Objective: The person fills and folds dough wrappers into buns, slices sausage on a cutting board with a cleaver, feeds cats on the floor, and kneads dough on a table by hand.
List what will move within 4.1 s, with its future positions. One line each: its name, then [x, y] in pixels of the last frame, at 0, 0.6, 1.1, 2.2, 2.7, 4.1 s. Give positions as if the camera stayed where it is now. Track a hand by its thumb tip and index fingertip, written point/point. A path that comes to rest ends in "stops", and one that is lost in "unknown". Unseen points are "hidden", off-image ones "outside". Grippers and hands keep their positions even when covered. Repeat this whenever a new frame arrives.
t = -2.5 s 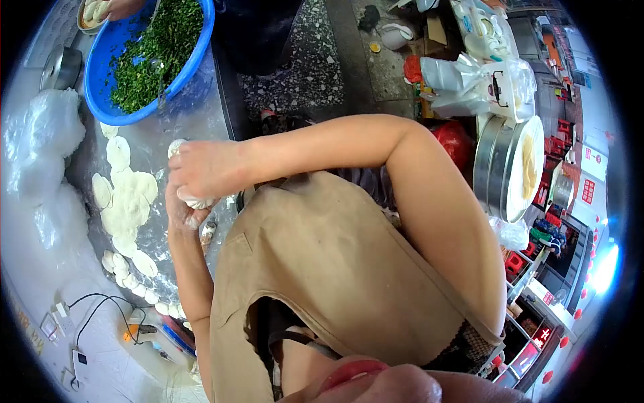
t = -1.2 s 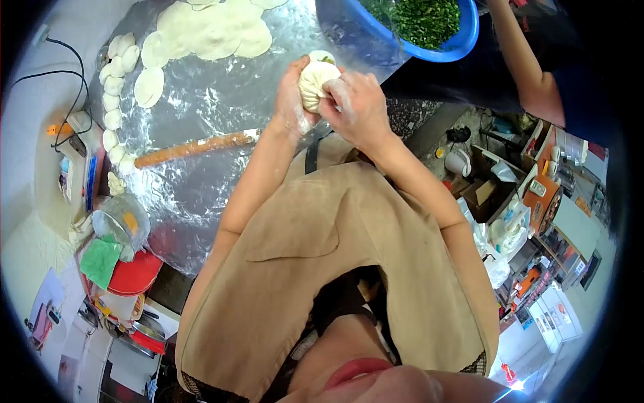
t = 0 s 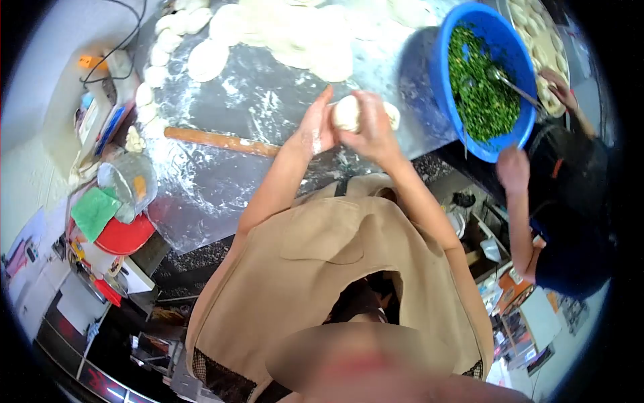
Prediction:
pleated white bun: [349, 113] [387, 65] stops
dough wrapper made into a bun: [207, 59] [210, 60] [236, 102] [446, 138] [464, 107] [495, 123]
metal filling spoon: [465, 136] [465, 136] [465, 136] [485, 112] [505, 155] [515, 156]
left hand: [330, 87]/[358, 100] [208, 60]/[191, 48] [230, 103]/[226, 86] [426, 110]/[443, 106] [449, 80]/[455, 76] [494, 92]/[501, 105]
right hand: [339, 131]/[353, 91] [345, 99]/[345, 91] [404, 153]/[403, 145] [479, 113]/[482, 104] [504, 144]/[496, 138] [505, 143]/[507, 133]

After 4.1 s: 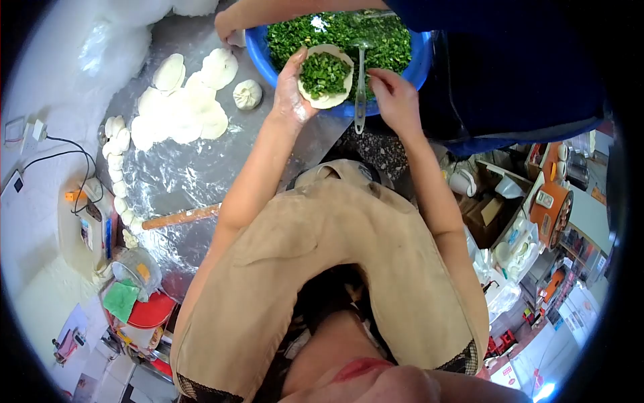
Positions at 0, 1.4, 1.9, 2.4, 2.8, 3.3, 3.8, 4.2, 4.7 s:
dough wrapper made into a bun: [325, 76] [316, 76] [317, 73] [315, 70] [311, 69] [316, 68] [313, 73] [325, 55] [321, 55]
left hand: [302, 50]/[330, 51] [320, 69]/[325, 62] [317, 52]/[327, 54] [318, 56]/[323, 54] [319, 58]/[326, 56] [317, 58]/[334, 55] [317, 65]/[327, 60] [316, 34]/[324, 39] [319, 47]/[324, 36]
right hand: [372, 81]/[371, 69] [341, 60]/[345, 58] [342, 59]/[346, 56] [340, 59]/[344, 58] [339, 57]/[340, 52] [340, 58]/[342, 54] [330, 66]/[333, 61] [346, 57]/[350, 54] [339, 59]/[343, 51]

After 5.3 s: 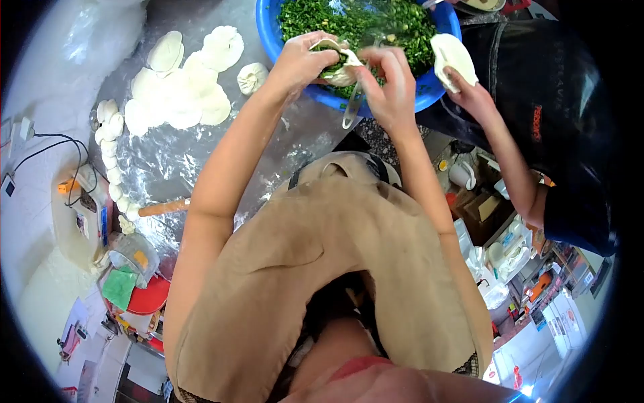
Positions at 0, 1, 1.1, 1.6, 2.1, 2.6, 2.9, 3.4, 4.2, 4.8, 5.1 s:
dough wrapper made into a bun: [337, 63] [344, 62] [343, 62] [339, 57] [338, 66] [336, 73] [337, 72] [366, 62] [331, 93] [298, 163] [279, 195]
left hand: [339, 53]/[345, 42] [325, 36]/[347, 40] [338, 50]/[348, 41] [341, 50]/[343, 36] [335, 52]/[342, 40] [324, 46]/[344, 43] [333, 54]/[344, 52] [324, 42]/[329, 25] [297, 52]/[339, 63] [263, 126]/[303, 122] [235, 159]/[290, 151]
right hand: [358, 68]/[364, 60] [362, 66]/[361, 60] [360, 65]/[359, 58] [358, 67]/[362, 60] [354, 63]/[362, 56] [351, 73]/[355, 68] [347, 70]/[353, 60] [383, 61]/[381, 59] [349, 94]/[355, 86] [316, 170]/[309, 162] [294, 203]/[301, 198]

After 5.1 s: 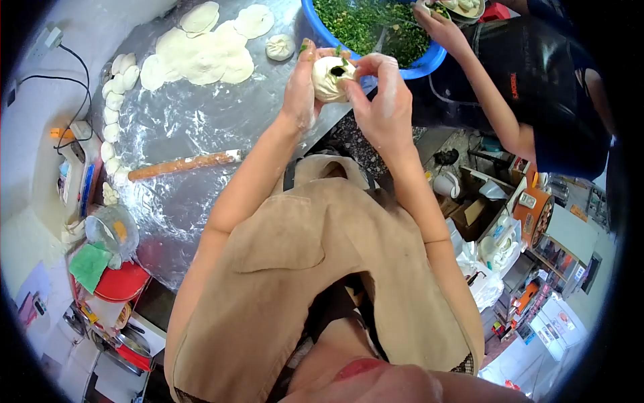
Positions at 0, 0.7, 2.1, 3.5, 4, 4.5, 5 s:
dough wrapper made into a bun: [333, 79] [321, 91] [290, 115] [298, 102] [311, 97] [306, 89] [302, 91]
left hand: [303, 41]/[341, 53] [289, 62]/[326, 72] [233, 109]/[269, 107] [258, 69]/[299, 77] [306, 51]/[323, 78] [270, 50]/[304, 63] [264, 59]/[291, 64]
right hand: [347, 83]/[360, 66] [326, 107]/[333, 91] [272, 152]/[276, 138] [306, 123]/[300, 121] [321, 104]/[308, 97] [304, 101]/[310, 73] [297, 96]/[302, 90]

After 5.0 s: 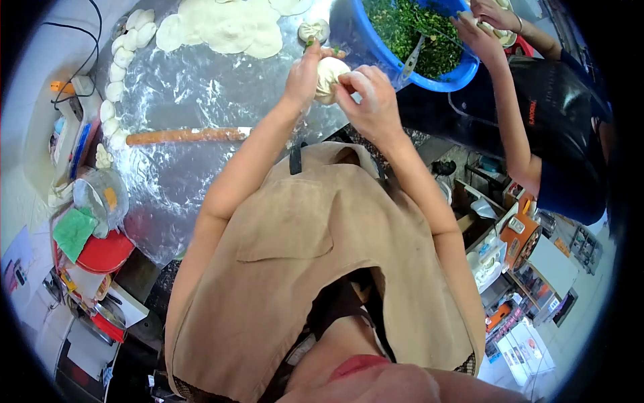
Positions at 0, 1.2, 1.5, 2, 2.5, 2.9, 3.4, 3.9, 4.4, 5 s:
dough wrapper made into a bun: [331, 80] [326, 62] stops
round dough wrapper: [233, 32] [237, 32] [243, 27] [306, 18] [361, 25] [400, 24] [415, 20] [410, 19] [417, 25] [414, 26]
metal filling spoon: [412, 60] [412, 60] [426, 43] [412, 27] [436, 69] [457, 64] [405, 59] [438, 49] [401, 44] [401, 44]
left hand: [310, 40]/[333, 52] [225, 31]/[232, 16] [234, 34]/[235, 30] outside [350, 5]/[363, 4] [393, 5]/[399, 7] outside/[412, 0] outside/[412, 2] [420, 17]/[422, 17] [414, 22]/[417, 22]
right hand: [339, 87]/[346, 82] [389, 79]/[409, 51] [419, 41]/[422, 35] [409, 25]/[410, 20] [436, 60]/[429, 57] [467, 73]/[462, 66] [396, 80]/[398, 69] [438, 64]/[438, 50] [426, 39]/[422, 41] [428, 31]/[430, 30]

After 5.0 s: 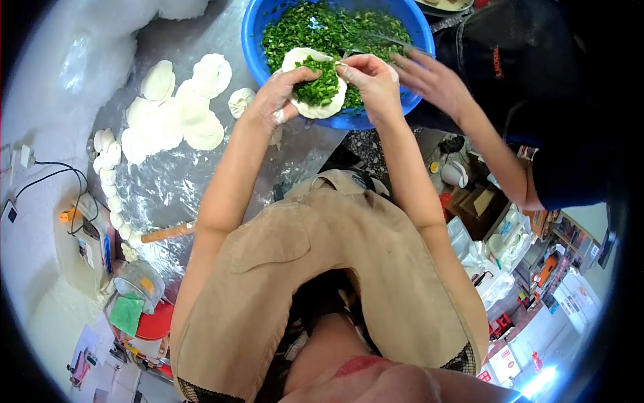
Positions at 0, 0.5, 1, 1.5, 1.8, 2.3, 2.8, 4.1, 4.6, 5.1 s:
round dough wrapper: [315, 83] [284, 87] [200, 175] [181, 231] [179, 255] [188, 263] [249, 177] [309, 80] [326, 84] [343, 73]
left hand: [316, 73]/[326, 62] [284, 77]/[291, 63] [185, 163]/[197, 147] [170, 221]/[176, 207] [170, 243]/[174, 226] [183, 249]/[187, 235] [218, 168]/[249, 144] [314, 72]/[322, 60] [328, 73]/[332, 65] [343, 53]/[349, 50]
right hand: [342, 69]/[344, 66] [311, 64]/[313, 60] [208, 152]/[209, 147] [183, 217]/[178, 214] [179, 243]/[176, 244] [187, 255]/[182, 255] [299, 155]/[306, 149] [336, 75]/[339, 68] [353, 81]/[355, 75] [366, 75]/[367, 72]

